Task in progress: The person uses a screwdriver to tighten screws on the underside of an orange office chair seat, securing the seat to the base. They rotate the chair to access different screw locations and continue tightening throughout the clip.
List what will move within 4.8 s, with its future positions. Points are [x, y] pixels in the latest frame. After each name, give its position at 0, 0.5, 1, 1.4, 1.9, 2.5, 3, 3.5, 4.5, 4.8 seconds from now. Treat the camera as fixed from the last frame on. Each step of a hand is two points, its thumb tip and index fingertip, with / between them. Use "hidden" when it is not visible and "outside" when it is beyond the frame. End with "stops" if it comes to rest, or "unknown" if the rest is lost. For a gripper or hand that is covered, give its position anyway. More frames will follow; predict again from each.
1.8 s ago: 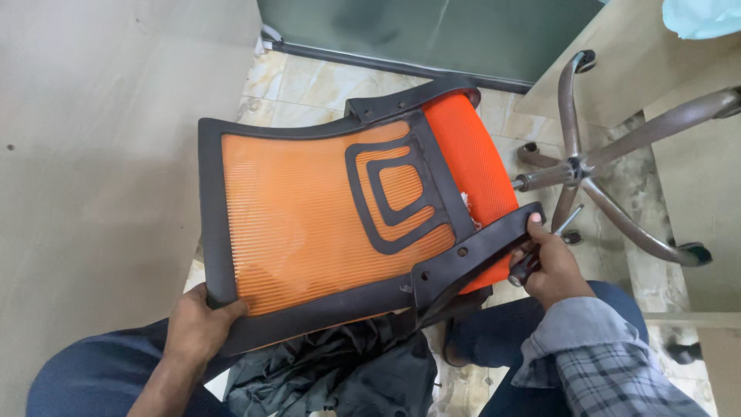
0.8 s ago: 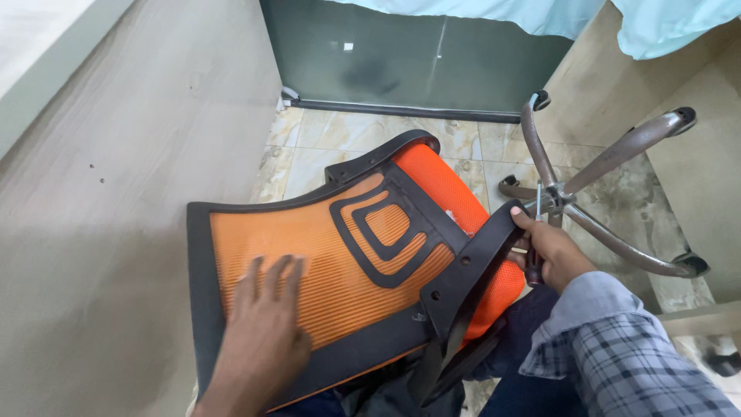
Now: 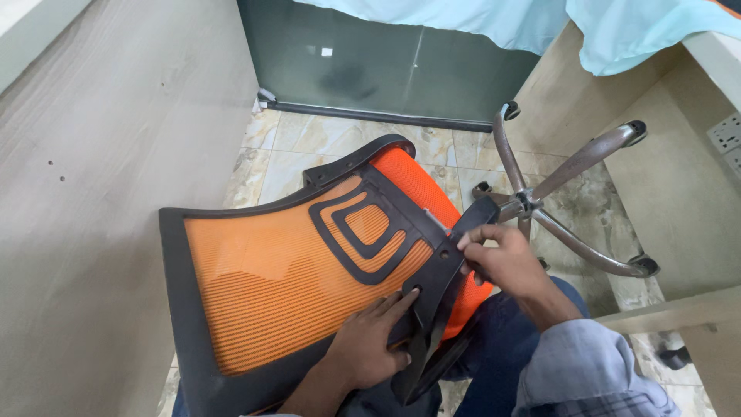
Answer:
red and black screwdriver: [461, 241] [473, 204] [468, 203] [458, 206] [460, 199] [460, 201] [460, 201] [466, 201] [456, 203] [450, 201]
left hand: [406, 360]/[412, 289] [408, 356]/[407, 291] [403, 340]/[404, 295] [397, 340]/[400, 294] [391, 350]/[395, 287] [392, 336]/[389, 290] [390, 331]/[385, 292] [392, 337]/[386, 288] stops
right hand: [466, 249]/[458, 245] [477, 202]/[475, 193] [474, 196]/[477, 185] [455, 205]/[476, 186] [460, 202]/[457, 152] [460, 205]/[456, 158] [453, 202]/[459, 159] [464, 199]/[472, 157] [455, 201]/[457, 162] [450, 200]/[445, 163]

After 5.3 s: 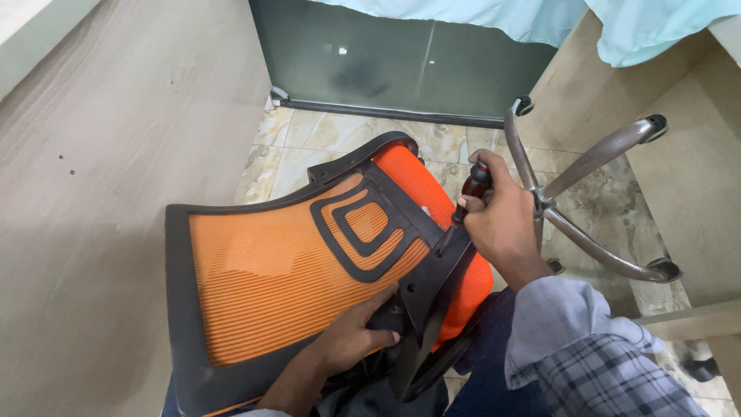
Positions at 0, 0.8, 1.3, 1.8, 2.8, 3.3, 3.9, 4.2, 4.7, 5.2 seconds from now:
red and black screwdriver: [465, 203] [463, 208] [452, 208] [456, 203] [459, 204] [459, 201] [463, 199] [460, 201] [430, 187] [433, 183]
left hand: [396, 339]/[392, 287] [391, 339]/[389, 284] [390, 338]/[389, 283] [389, 335]/[388, 284] [392, 338]/[390, 287] [393, 339]/[390, 286] [391, 330]/[391, 289] [367, 311]/[368, 280] [327, 310]/[325, 270] [327, 311]/[325, 269]
right hand: [463, 200]/[474, 161] [474, 141]/[473, 171] [455, 156]/[458, 170] [469, 153]/[455, 160] [467, 150]/[466, 166] [480, 152]/[462, 156] [478, 186]/[467, 151] [465, 189]/[459, 157] [450, 222]/[460, 221] [420, 201]/[432, 202]

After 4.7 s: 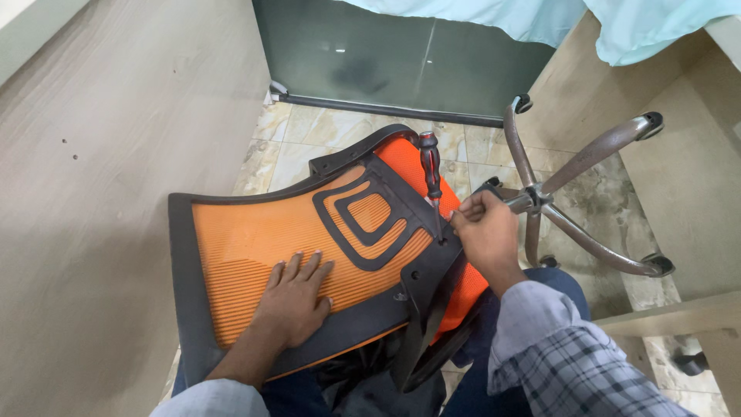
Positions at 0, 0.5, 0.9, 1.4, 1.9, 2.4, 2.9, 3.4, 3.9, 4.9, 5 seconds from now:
red and black screwdriver: [433, 178] [437, 175] [446, 181] [486, 180] [474, 183] [467, 181] [476, 185] [475, 187] [484, 189] [481, 189] [477, 190]
right hand: [453, 214]/[462, 213] [423, 192]/[434, 194] [443, 189]/[442, 188] [476, 187]/[479, 176] [461, 189]/[470, 176] [465, 181]/[481, 142] [476, 177]/[486, 143] [482, 172]/[479, 140] [495, 174]/[495, 147] [491, 181]/[484, 157] [487, 182]/[478, 158]

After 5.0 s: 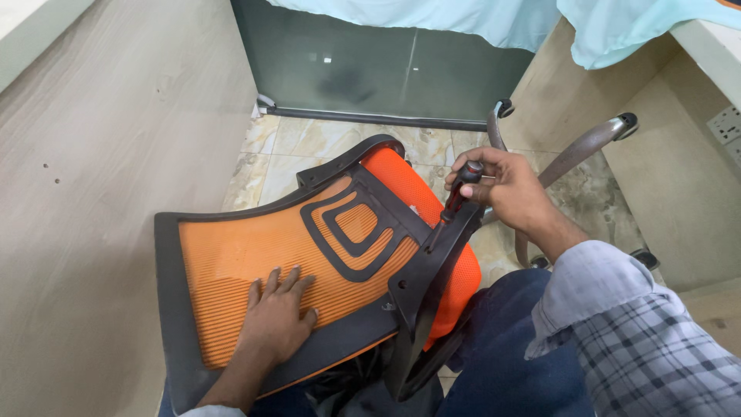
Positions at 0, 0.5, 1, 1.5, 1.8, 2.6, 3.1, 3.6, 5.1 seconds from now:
red and black screwdriver: [456, 199] [454, 202] [457, 202] [460, 199] [455, 202] [441, 200] [464, 196] [472, 203] [467, 185]
left hand: [314, 312]/[307, 275] [315, 311]/[308, 275] [314, 312]/[308, 276] [314, 312]/[307, 277] [315, 313]/[308, 278] [296, 313]/[295, 275] [306, 313]/[298, 274] [308, 314]/[298, 273] [292, 312]/[296, 280]
right hand: [466, 191]/[456, 168] [463, 181]/[461, 172] [469, 144]/[476, 173] [473, 137]/[468, 162] [468, 137]/[459, 160] [430, 138]/[436, 161] [458, 147]/[475, 157] [460, 159]/[483, 172] [462, 159]/[479, 143]

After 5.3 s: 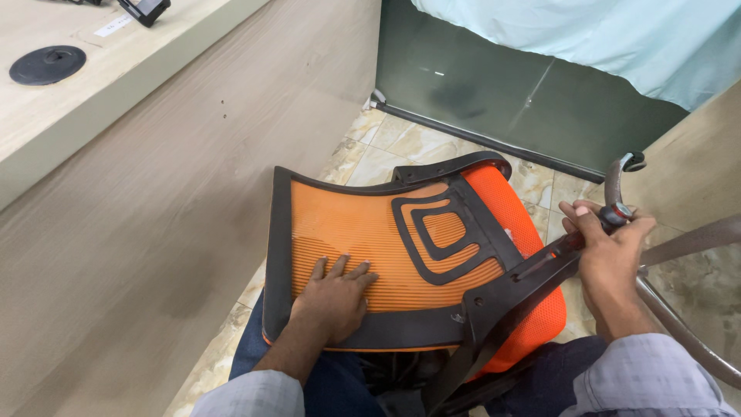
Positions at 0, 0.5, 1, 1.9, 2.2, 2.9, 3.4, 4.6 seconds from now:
red and black screwdriver: [575, 237] [580, 240] [579, 235] [579, 241] [578, 240] [569, 241] [569, 241] [557, 239]
left hand: [363, 299]/[372, 272] [363, 298]/[372, 271] [362, 298]/[371, 271] [360, 296]/[369, 270] [360, 296]/[369, 271] [380, 304]/[379, 268] stops
right hand: [583, 207]/[611, 209] [601, 220]/[614, 192] [583, 223]/[606, 197] [589, 226]/[602, 200] [599, 230]/[610, 197] [585, 233]/[599, 192] [588, 227]/[596, 197] [556, 219]/[582, 193]

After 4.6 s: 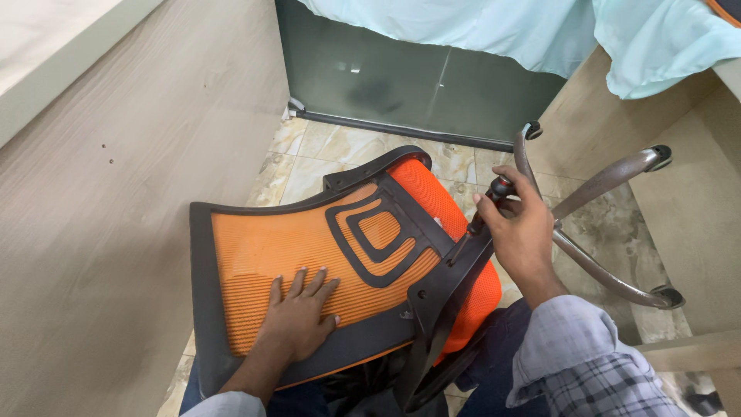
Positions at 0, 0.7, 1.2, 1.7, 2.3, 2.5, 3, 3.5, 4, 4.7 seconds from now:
right hand: [479, 198]/[495, 169] [476, 197]/[493, 172] [492, 201]/[497, 170] [494, 205]/[494, 166] [492, 206]/[495, 173] [493, 205]/[496, 174] [511, 183]/[506, 185] [519, 170]/[517, 193] [514, 173]/[509, 191] [495, 170]/[496, 194]

